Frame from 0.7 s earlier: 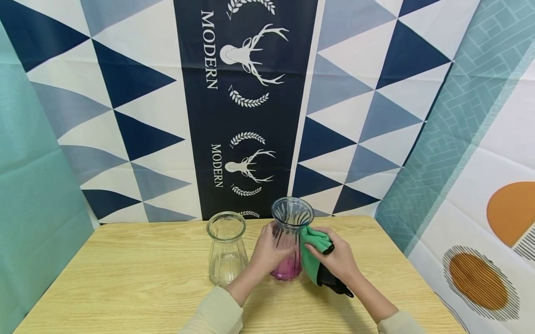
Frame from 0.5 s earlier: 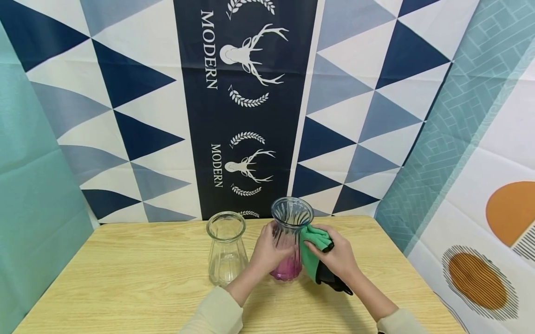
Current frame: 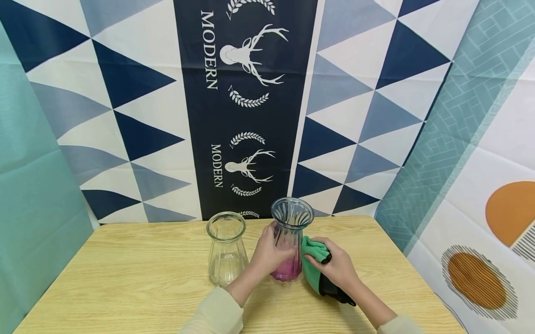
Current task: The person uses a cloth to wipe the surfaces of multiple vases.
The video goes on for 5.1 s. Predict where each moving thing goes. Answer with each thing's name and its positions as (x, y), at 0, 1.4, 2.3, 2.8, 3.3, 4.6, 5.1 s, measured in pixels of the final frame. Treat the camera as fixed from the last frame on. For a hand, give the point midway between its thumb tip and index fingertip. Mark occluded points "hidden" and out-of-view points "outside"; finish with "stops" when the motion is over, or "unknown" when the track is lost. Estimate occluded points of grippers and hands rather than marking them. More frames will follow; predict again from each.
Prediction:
right hand: (319, 249) (318, 248) (319, 238) (318, 249) (320, 251) (319, 248) (319, 237)

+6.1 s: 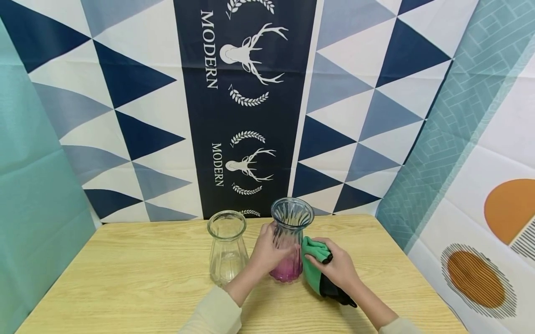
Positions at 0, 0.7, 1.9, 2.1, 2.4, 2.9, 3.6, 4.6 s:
green and black cloth: (320, 270) (318, 262) (318, 258) (318, 258) (319, 261) (319, 268) (319, 257) (321, 270)
right hand: (319, 250) (319, 240) (320, 236) (320, 236) (319, 240) (319, 247) (321, 236) (320, 249)

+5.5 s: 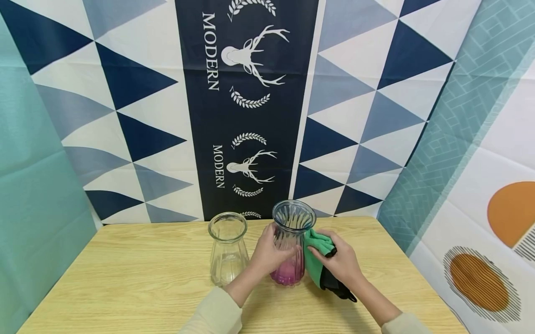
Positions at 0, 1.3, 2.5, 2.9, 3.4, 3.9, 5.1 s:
right hand: (322, 242) (324, 237) (319, 253) (320, 243) (320, 239) (318, 250) (318, 240)

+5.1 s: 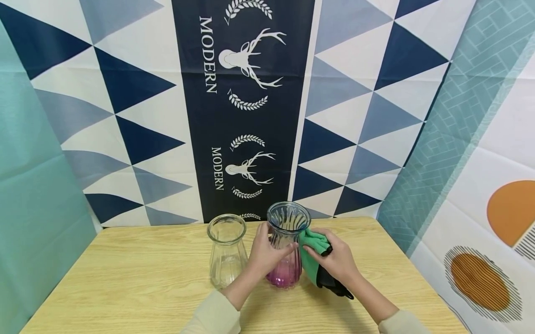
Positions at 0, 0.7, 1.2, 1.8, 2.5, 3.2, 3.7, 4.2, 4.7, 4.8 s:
green and black cloth: (317, 263) (317, 272) (315, 261) (314, 263) (315, 273) (314, 262) (315, 262) (316, 270) (319, 258) (318, 256)
right hand: (317, 241) (316, 253) (317, 239) (315, 241) (314, 254) (316, 240) (314, 238) (313, 252) (319, 239) (320, 236)

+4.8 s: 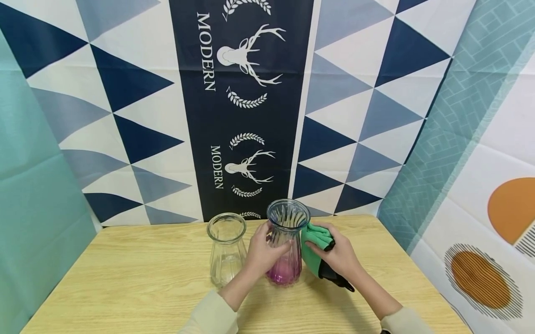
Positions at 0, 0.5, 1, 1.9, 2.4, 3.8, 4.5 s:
green and black cloth: (318, 255) (317, 260) (320, 272) (318, 256) (320, 269) (318, 260) (319, 260)
right hand: (320, 235) (316, 238) (317, 254) (319, 235) (318, 251) (318, 243) (327, 257)

